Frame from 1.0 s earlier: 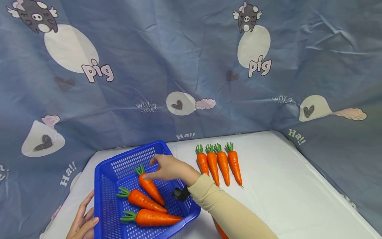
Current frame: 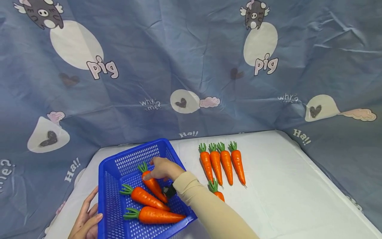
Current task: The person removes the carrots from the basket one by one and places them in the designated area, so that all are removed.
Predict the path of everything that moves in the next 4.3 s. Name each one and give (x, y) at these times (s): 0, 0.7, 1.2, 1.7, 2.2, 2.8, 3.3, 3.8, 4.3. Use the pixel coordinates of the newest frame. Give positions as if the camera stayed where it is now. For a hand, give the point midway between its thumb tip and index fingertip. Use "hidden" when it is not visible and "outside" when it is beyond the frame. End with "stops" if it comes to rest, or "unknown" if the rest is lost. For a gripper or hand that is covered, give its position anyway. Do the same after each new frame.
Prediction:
orange toy carrot: (153, 184) (153, 184) (153, 184) (152, 183) (152, 184) (154, 176) (159, 167) (174, 162) (195, 164)
right hand: (144, 173) (147, 175) (148, 181) (148, 184) (147, 184) (148, 174) (153, 162) (168, 158) (189, 159)

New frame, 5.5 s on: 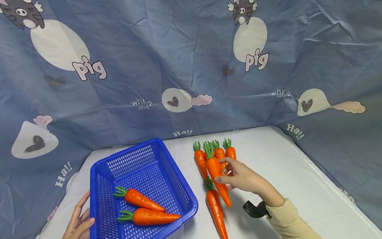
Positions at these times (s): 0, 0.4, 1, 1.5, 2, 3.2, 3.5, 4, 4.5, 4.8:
orange toy carrot: (217, 179) (225, 184) (231, 195) (232, 201) (233, 210) (230, 212) (229, 212) (228, 211) (228, 210) (228, 215)
right hand: (212, 171) (220, 176) (225, 185) (226, 192) (226, 201) (224, 204) (223, 204) (222, 201) (224, 200) (224, 197)

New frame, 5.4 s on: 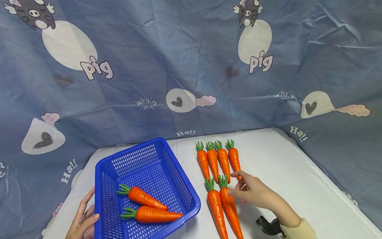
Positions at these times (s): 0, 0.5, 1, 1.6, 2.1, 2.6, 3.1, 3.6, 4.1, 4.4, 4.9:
right hand: (225, 184) (218, 176) (204, 173) (178, 170) (159, 173) (144, 181) (138, 188) (136, 194) (137, 197) stops

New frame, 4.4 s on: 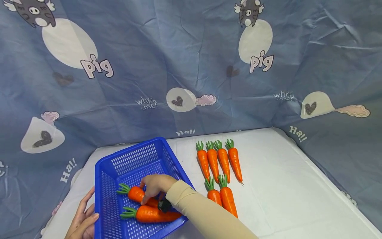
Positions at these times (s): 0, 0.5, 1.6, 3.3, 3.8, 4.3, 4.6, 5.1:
orange toy carrot: (143, 197) (143, 197) (154, 182) (162, 174) (165, 173) (174, 171) (180, 169) (189, 171)
right hand: (137, 197) (137, 196) (149, 180) (155, 171) (159, 169) (169, 167) (175, 166) (183, 167)

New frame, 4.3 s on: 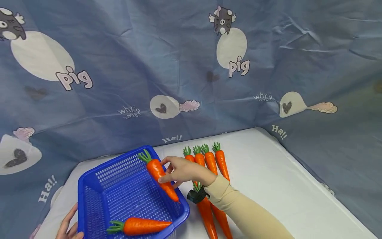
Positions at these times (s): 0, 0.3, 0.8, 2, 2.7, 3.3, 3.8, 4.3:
orange toy carrot: (161, 178) (167, 176) (176, 176) (206, 174) (227, 176) (236, 198) (238, 207) (237, 209)
right hand: (156, 174) (162, 173) (171, 173) (202, 169) (223, 173) (231, 192) (233, 200) (233, 202)

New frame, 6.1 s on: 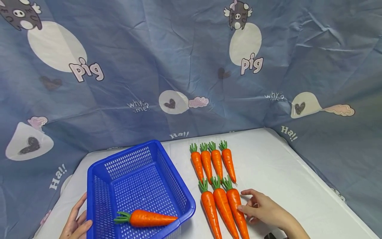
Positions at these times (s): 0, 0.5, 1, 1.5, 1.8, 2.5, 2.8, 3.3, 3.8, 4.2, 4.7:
right hand: (235, 201) (236, 192) (226, 178) (203, 171) (185, 170) (148, 189) (139, 197) (140, 210) (142, 216) (142, 221) (140, 218)

